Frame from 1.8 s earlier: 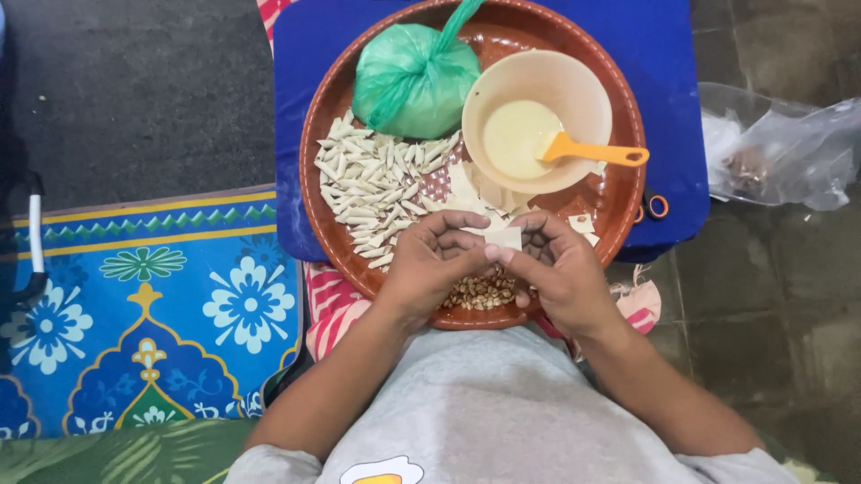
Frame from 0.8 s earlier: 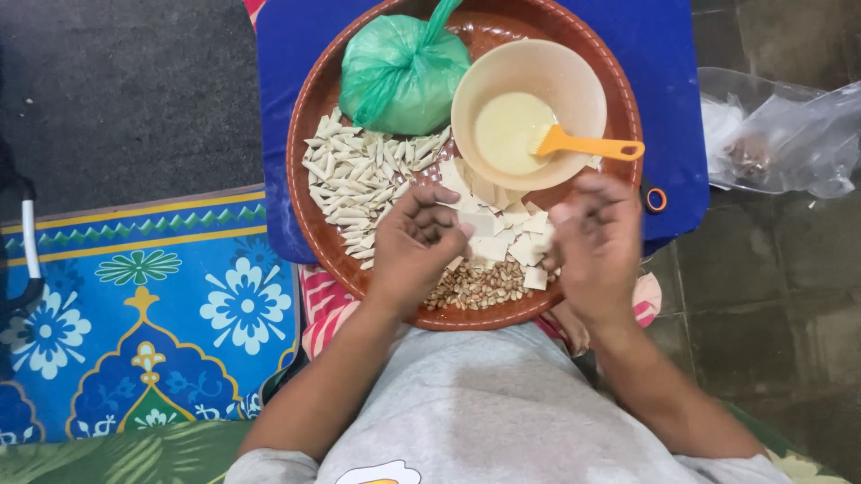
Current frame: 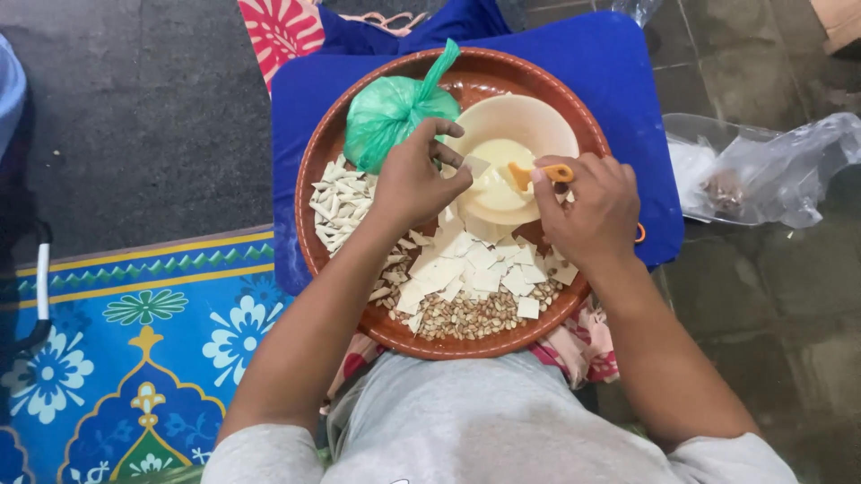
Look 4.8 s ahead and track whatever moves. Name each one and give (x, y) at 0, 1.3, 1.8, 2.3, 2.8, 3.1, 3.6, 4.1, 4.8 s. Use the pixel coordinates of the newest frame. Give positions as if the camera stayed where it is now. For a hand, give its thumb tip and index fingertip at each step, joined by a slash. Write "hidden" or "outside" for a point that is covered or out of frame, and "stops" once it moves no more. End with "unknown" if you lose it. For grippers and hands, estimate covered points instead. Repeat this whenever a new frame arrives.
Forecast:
orange pastry brush: (538, 175) (545, 192) (576, 174) (566, 174) (568, 190) (563, 189) (565, 159) stops
small pale dough wrapper: (475, 168) (484, 143) (489, 148) (498, 159) (498, 155) (504, 158) (492, 182) (479, 201) (485, 208)
left hand: (465, 173)/(458, 139) (469, 148)/(459, 117) (475, 153)/(464, 123) (494, 170)/(483, 131) (482, 159)/(473, 123) (493, 166)/(483, 126) (485, 189)/(482, 164) (473, 214)/(468, 207) (484, 221)/(478, 211)
right hand: (534, 171)/(537, 166) (549, 194)/(543, 181) (593, 179)/(582, 167) (586, 181)/(574, 169) (576, 192)/(568, 184) (569, 187)/(562, 179) (584, 170)/(653, 136) (483, 224)/(478, 210) (506, 227)/(477, 206)

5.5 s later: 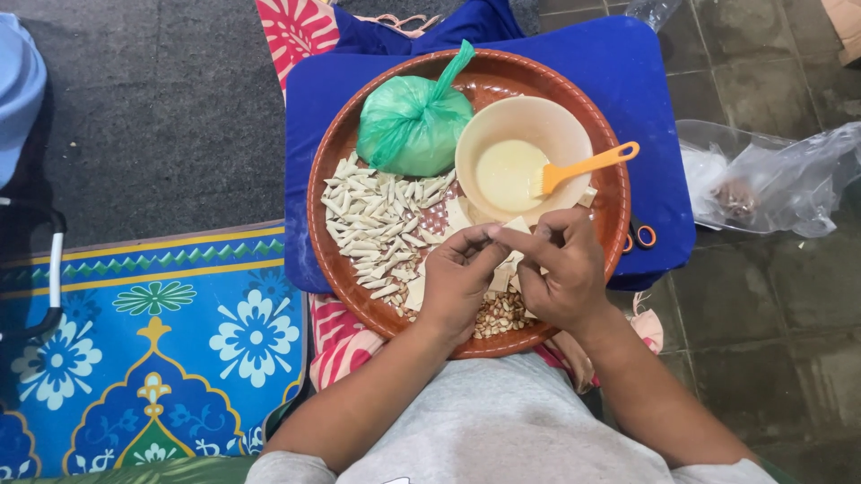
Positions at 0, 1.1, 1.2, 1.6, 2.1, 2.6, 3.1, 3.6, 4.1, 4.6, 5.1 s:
left hand: (512, 241)/(503, 228) (498, 239)/(489, 225) (498, 240)/(490, 226) (502, 240)/(493, 231) (501, 243)/(494, 232) (500, 247)/(497, 231) (503, 247)/(500, 231) (504, 250)/(501, 237) (499, 245)/(499, 236) (486, 240)/(502, 227) (487, 247)/(507, 219)
right hand: (534, 244)/(492, 231) (551, 246)/(522, 234) (546, 247)/(520, 236) (506, 244)/(504, 235) (503, 245)/(507, 235) (510, 238)/(509, 228) (513, 240)/(511, 230) (513, 238)/(521, 232) (507, 241)/(513, 229) (516, 234)/(517, 226) (515, 230)/(520, 222)

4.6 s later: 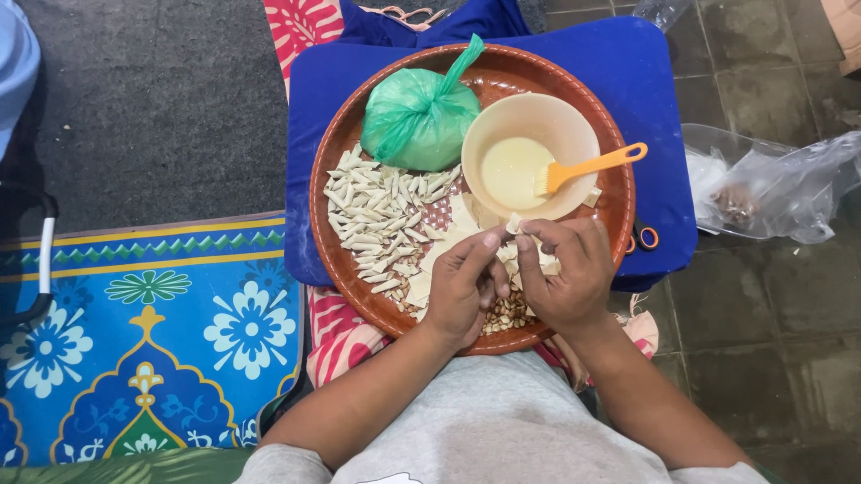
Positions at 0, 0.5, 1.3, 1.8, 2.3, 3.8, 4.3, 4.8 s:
small pale dough wrapper: (514, 225) (519, 219) (520, 219) (517, 225) (520, 230) (518, 237) stops
left hand: (491, 238)/(507, 224) (492, 245)/(512, 216) (493, 249)/(514, 216) (486, 249)/(510, 219) (482, 257)/(512, 223) (511, 261)/(516, 222) (502, 253)/(515, 229) (509, 248)/(517, 234)
right hand: (523, 233)/(523, 224) (522, 229)/(526, 220) (520, 227)/(527, 219) (516, 234)/(524, 225) (524, 234)/(526, 232) (516, 239)/(528, 234) (516, 245)/(526, 239) (519, 246)/(530, 242)

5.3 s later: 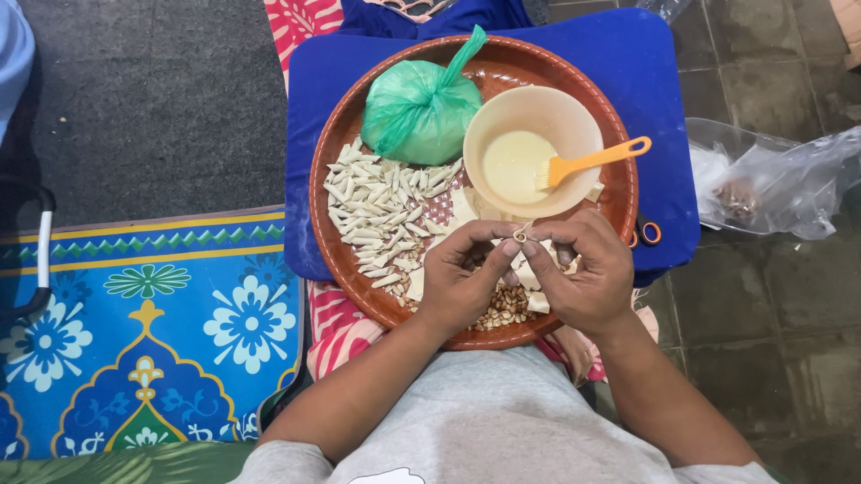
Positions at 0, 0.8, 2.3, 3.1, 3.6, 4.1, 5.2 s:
small pale dough wrapper: (521, 235) (520, 232) (521, 233) (523, 242) (515, 232) (505, 246) (479, 237)
left hand: (515, 248)/(515, 232) (514, 242)/(518, 227) (518, 242)/(514, 227) (521, 248)/(510, 233) (508, 233)/(508, 224) (511, 249)/(501, 239) (485, 250)/(472, 241)
right hand: (523, 238)/(530, 231) (524, 241)/(530, 234) (525, 242)/(529, 232) (533, 254)/(524, 241) (524, 259)/(511, 225) (540, 239)/(532, 210) (439, 368)/(443, 337)

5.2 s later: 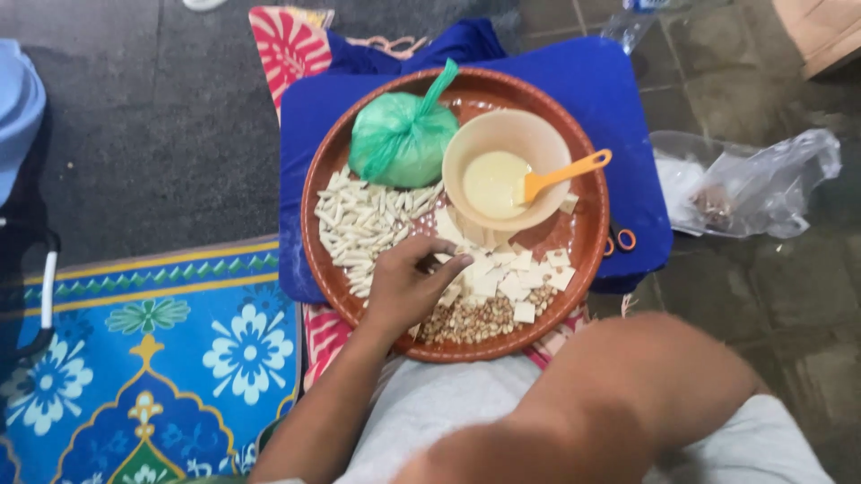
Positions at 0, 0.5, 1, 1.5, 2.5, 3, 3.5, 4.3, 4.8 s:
small pale dough wrapper: (460, 251) (448, 266) (437, 263) (438, 262) (382, 254) (352, 235) (368, 235) hidden hidden
left hand: (466, 263)/(454, 255) (452, 263)/(444, 261) (447, 270)/(438, 259) (431, 261)/(447, 249) (372, 252)/(384, 245) (364, 240)/(355, 237) (381, 235)/(371, 231) (449, 304)/(445, 282) (459, 296)/(456, 284)
right hand: (418, 361)/(420, 332) (537, 282)/(542, 252) (568, 244)/(578, 226) (551, 246)/(556, 230) (551, 242)/(553, 228) (545, 250)/(547, 235) (546, 250)/(543, 236) (508, 292)/(509, 272) (522, 289)/(512, 262)

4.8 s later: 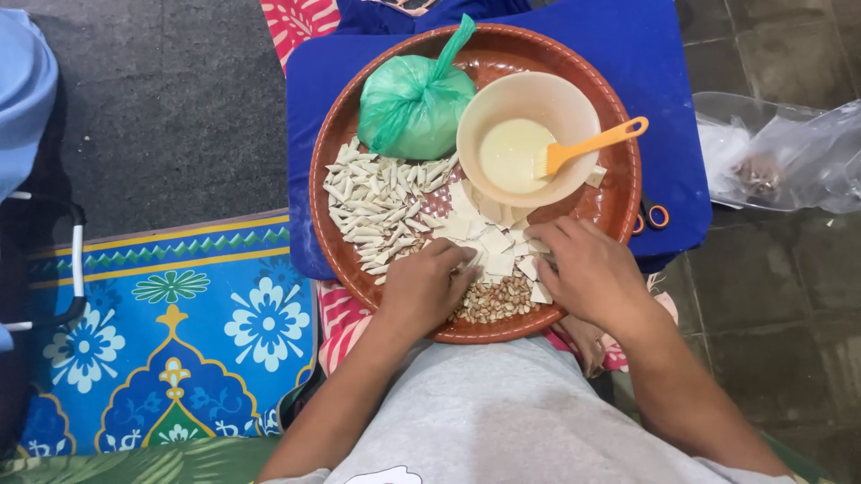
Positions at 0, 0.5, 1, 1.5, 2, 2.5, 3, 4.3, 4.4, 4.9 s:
small pale dough wrapper: hidden hidden hidden hidden hidden hidden (504, 261) (498, 258) (491, 258) (480, 248)
left hand: (473, 273)/(471, 260) (488, 287)/(487, 264) (493, 292)/(492, 269) (496, 296)/(494, 274) (499, 297)/(496, 275) (500, 296)/(498, 276) (505, 287)/(511, 252) (495, 269)/(509, 233) (488, 264)/(504, 233) (466, 240)/(484, 230)
right hand: (542, 267)/(533, 237) (524, 278)/(521, 249) (526, 269)/(526, 244) (530, 269)/(534, 242) (542, 263)/(536, 241) (552, 256)/(544, 244) (544, 247)/(536, 232) (503, 260)/(502, 250) (500, 263)/(499, 251) (526, 265)/(522, 236)

